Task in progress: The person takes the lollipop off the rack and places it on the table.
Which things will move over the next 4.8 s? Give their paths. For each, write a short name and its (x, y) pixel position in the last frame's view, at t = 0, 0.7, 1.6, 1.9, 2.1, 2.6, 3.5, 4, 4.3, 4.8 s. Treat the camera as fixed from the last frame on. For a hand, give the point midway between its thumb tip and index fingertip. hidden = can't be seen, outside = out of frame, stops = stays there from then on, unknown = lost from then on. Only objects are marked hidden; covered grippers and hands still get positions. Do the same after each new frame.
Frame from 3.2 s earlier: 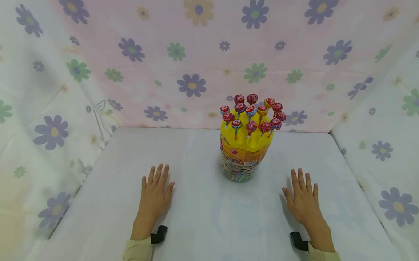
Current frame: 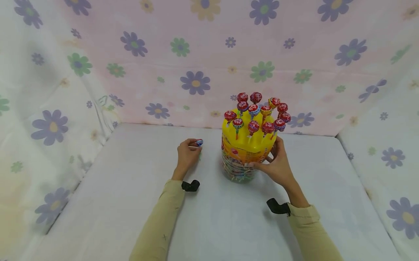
red-wrapped lollipop with yellow stick: (230, 116) (230, 116) (230, 116) (230, 116) (232, 117) (228, 114) (200, 127) (194, 138) (191, 142) (190, 139)
left hand: (195, 144) (195, 143) (205, 123) (218, 119) (225, 121) (224, 118) (197, 130) (190, 141) (187, 145) (186, 143)

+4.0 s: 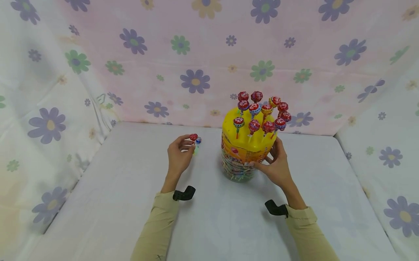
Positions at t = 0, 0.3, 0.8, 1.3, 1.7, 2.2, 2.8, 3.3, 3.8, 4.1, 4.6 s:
green-wrapped lollipop with red stick: (239, 123) (239, 123) (239, 123) (239, 123) (239, 123) (239, 123) (239, 123) (240, 123) (240, 125) (241, 121) (231, 118)
left hand: (189, 140) (186, 144) (185, 142) (187, 142) (186, 143) (191, 133) (226, 129) (234, 128) (235, 127) (235, 125) (228, 121)

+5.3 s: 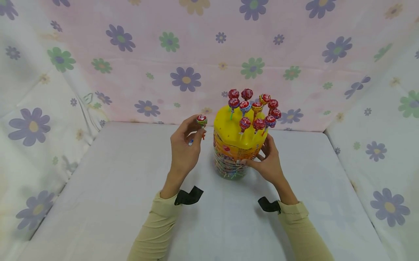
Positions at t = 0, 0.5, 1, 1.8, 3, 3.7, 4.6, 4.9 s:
green-wrapped lollipop with red stick: (202, 120) (183, 124) (177, 135) (176, 137) stops
left hand: (198, 123) (180, 127) (172, 138) (171, 140) (171, 141) (203, 111) (226, 94) (224, 93)

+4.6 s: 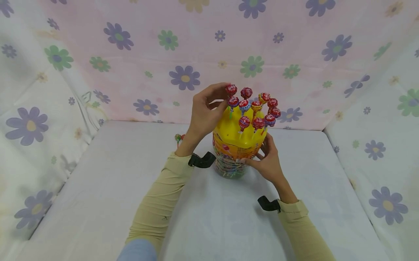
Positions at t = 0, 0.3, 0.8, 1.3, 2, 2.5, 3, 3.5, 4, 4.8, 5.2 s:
dark red lollipop with green stick: (231, 90) (230, 88) (204, 92) (182, 119) (169, 134) (169, 137) stops
left hand: (225, 93) (223, 91) (200, 95) (178, 122) (165, 138) (165, 140) (166, 140) (165, 139) (179, 127) (219, 106) (228, 106)

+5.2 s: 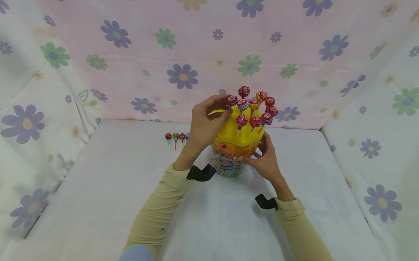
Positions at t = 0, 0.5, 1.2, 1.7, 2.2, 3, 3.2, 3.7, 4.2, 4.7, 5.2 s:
purple-wrapped lollipop with green stick: (232, 100) (228, 94) (202, 105) (186, 119) (169, 137) (160, 138) stops
left hand: (225, 104) (222, 98) (198, 109) (183, 123) (165, 140) (156, 141) (156, 140) (158, 139) (159, 140) (181, 123) (219, 126)

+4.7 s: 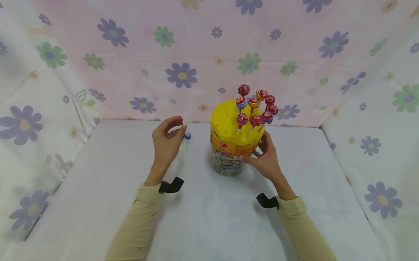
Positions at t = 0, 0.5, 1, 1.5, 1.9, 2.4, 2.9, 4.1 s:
pink-red wrapped lollipop: (242, 120) (242, 120) (241, 120) (236, 116) (206, 108) (177, 114) (159, 129) (156, 137)
left hand: (181, 123) (219, 125) (236, 123) (232, 119) (203, 112) (175, 118) (156, 131) (151, 139)

